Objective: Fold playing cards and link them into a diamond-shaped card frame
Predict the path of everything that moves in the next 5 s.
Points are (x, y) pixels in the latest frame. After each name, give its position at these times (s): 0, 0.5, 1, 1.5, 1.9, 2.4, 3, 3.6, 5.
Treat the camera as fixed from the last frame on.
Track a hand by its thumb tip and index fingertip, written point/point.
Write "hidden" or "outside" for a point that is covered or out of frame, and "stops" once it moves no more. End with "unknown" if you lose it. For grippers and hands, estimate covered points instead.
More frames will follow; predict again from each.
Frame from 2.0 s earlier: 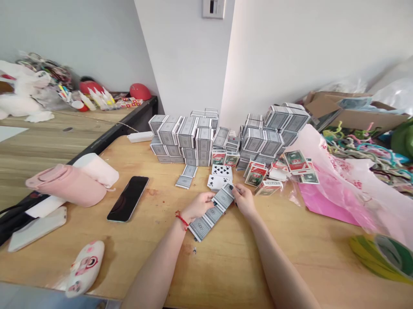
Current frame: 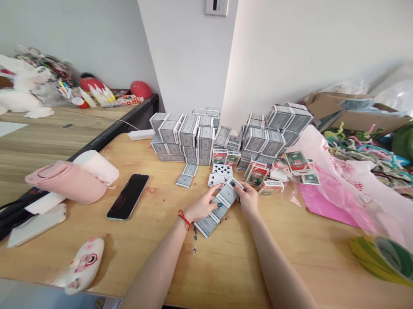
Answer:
strip of linked folded playing cards: (216, 211) (216, 212) (216, 212) (215, 214) (215, 217) (214, 218) (214, 219) (214, 220) (217, 214)
left hand: (223, 206)/(223, 185) (223, 207)/(227, 186) (223, 207)/(227, 187) (226, 199)/(227, 198) (224, 199)/(225, 192) (223, 199)/(226, 193) (222, 201)/(225, 194) (223, 202)/(225, 197) (202, 184)/(204, 177)
right hand: (235, 184)/(233, 183) (234, 185)/(234, 187) (235, 185)/(235, 188) (233, 185)/(232, 182) (230, 189)/(226, 180) (227, 191)/(222, 183) (225, 192)/(222, 188) (226, 192)/(223, 192) (226, 189)/(224, 182)

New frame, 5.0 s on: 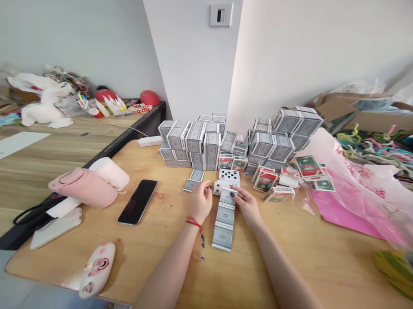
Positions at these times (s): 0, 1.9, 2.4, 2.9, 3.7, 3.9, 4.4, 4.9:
strip of linked folded playing cards: (225, 221) (230, 229) (226, 228) (224, 224) (224, 231) stops
folded grey-backed playing card: (190, 185) (216, 187) (218, 186) (213, 184) (211, 190) (213, 189) (211, 189) (215, 190)
left hand: (209, 190)/(211, 183) (209, 182)/(209, 182) (211, 193)/(210, 178) (212, 186)/(205, 177) (209, 183)/(208, 181) (210, 184)/(209, 182) (207, 181)/(205, 181) (211, 184)/(210, 183)
right hand: (234, 195)/(231, 187) (232, 196)/(231, 193) (229, 197)/(227, 195) (232, 194)/(230, 186) (223, 202)/(220, 192) (223, 202)/(220, 191) (224, 201)/(221, 191) (223, 202)/(221, 188)

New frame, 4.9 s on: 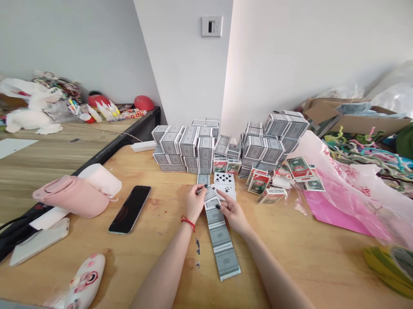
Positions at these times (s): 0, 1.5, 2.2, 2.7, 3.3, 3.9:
strip of linked folded playing cards: (221, 237) (222, 239) (227, 234) (232, 229) (232, 230) (226, 231)
folded grey-backed playing card: (210, 194) (211, 197) (216, 196) (220, 196) (216, 193) (208, 195)
left hand: (206, 188)/(206, 187) (210, 190)/(211, 188) (212, 191)/(214, 188) (223, 204)/(222, 190) (220, 201)/(225, 194) (205, 190)/(205, 181)
right hand: (218, 206)/(216, 192) (218, 208)/(216, 190) (221, 203)/(221, 189) (228, 198)/(227, 188) (227, 200)/(225, 196) (218, 209)/(213, 209)

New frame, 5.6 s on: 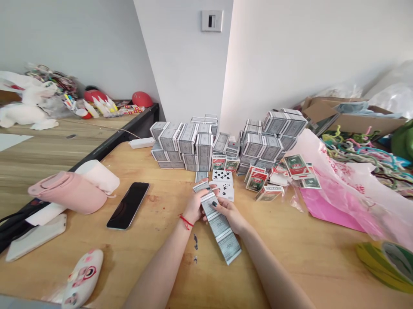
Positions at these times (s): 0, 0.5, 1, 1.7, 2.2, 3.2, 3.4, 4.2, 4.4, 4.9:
strip of linked folded playing cards: (219, 226) (210, 216) (212, 219) (214, 220) (210, 213) (207, 209) (206, 209) (207, 212) (210, 202) (214, 197)
folded grey-backed playing card: (204, 191) (194, 187) (197, 186) (200, 187) (194, 184) (188, 183) (188, 184) (192, 183) (200, 174) (207, 171)
left hand: (209, 190)/(207, 180) (197, 181)/(200, 175) (202, 182)/(203, 177) (206, 184)/(208, 179) (195, 179)/(198, 173) (190, 178)/(191, 171) (191, 178)/(192, 171) (192, 179)/(196, 173) (193, 178)/(202, 177) (209, 188)/(210, 191)
right hand: (215, 205)/(210, 204) (209, 213)/(206, 216) (207, 214)/(206, 222) (208, 214)/(208, 222) (217, 198)/(202, 213) (220, 196)/(199, 218) (219, 196)/(198, 217) (209, 214)/(204, 217) (211, 217)/(205, 214) (217, 205)/(210, 204)

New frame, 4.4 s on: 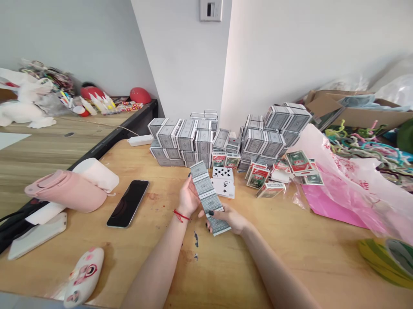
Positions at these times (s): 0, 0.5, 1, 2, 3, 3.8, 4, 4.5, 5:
strip of linked folded playing cards: (210, 200) (214, 195) (211, 188) (223, 200) (218, 190) (227, 192) (226, 193) (216, 209) (214, 218)
folded grey-backed playing card: (199, 172) (207, 168) (195, 176) (207, 183) (201, 183) (201, 182) (201, 182) (201, 189) (203, 199)
left hand: (193, 176)/(202, 175) (209, 186)/(210, 189) (198, 179)/(202, 180) (210, 193)/(209, 188) (210, 191)/(210, 187) (206, 186)/(203, 180) (207, 186)/(204, 178) (201, 184)/(206, 182) (202, 185)/(204, 189)
right hand: (211, 215)/(205, 212) (217, 203)/(210, 202) (230, 197)/(223, 187) (239, 188)/(233, 179) (226, 196)/(221, 190) (225, 195)/(226, 187) (222, 196)/(224, 188) (240, 188)/(242, 182) (232, 189)/(229, 201)

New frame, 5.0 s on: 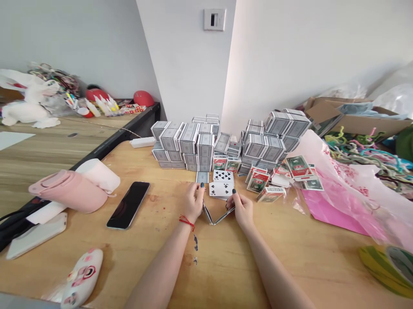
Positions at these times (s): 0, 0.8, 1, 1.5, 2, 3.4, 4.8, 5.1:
strip of linked folded playing cards: (214, 221) (213, 229) (213, 240) (208, 238) (196, 231) (210, 223) (195, 221) (191, 223)
folded grey-backed playing card: (203, 202) (198, 208) (200, 219) (200, 218) (200, 194) (195, 184) (203, 192) (210, 192)
four of clubs playing card: (221, 189) (221, 189) (221, 189) (220, 187) (217, 188) (208, 212) (226, 194) (233, 192)
left hand: (203, 187)/(205, 192) (200, 188)/(200, 186) (205, 197)/(199, 186) (208, 202)/(203, 199) (201, 190)/(203, 193) (196, 182)/(208, 183) (205, 193)/(206, 193) (206, 196)/(204, 198)
right hand: (233, 192)/(229, 204) (239, 189)/(237, 189) (231, 193)/(230, 195) (226, 194)/(228, 186) (225, 195)/(223, 190) (212, 206)/(214, 209) (234, 193)/(236, 183) (238, 189)/(239, 190)

